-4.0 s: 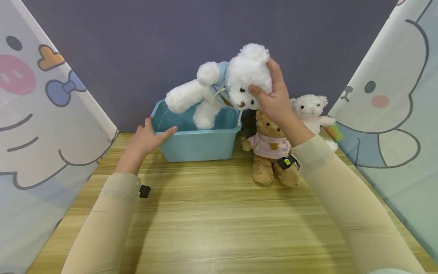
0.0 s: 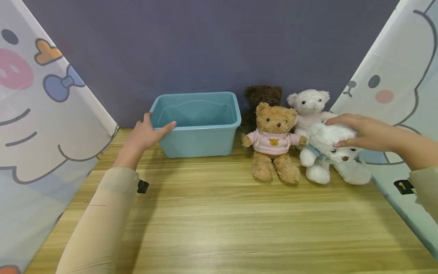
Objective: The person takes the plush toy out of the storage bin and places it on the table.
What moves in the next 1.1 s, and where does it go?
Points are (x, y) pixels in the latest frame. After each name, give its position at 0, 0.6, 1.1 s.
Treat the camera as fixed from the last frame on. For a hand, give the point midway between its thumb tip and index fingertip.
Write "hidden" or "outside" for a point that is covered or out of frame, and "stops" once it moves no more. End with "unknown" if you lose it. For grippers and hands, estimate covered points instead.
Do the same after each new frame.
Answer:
right hand: (335, 135) (340, 120) (336, 119)

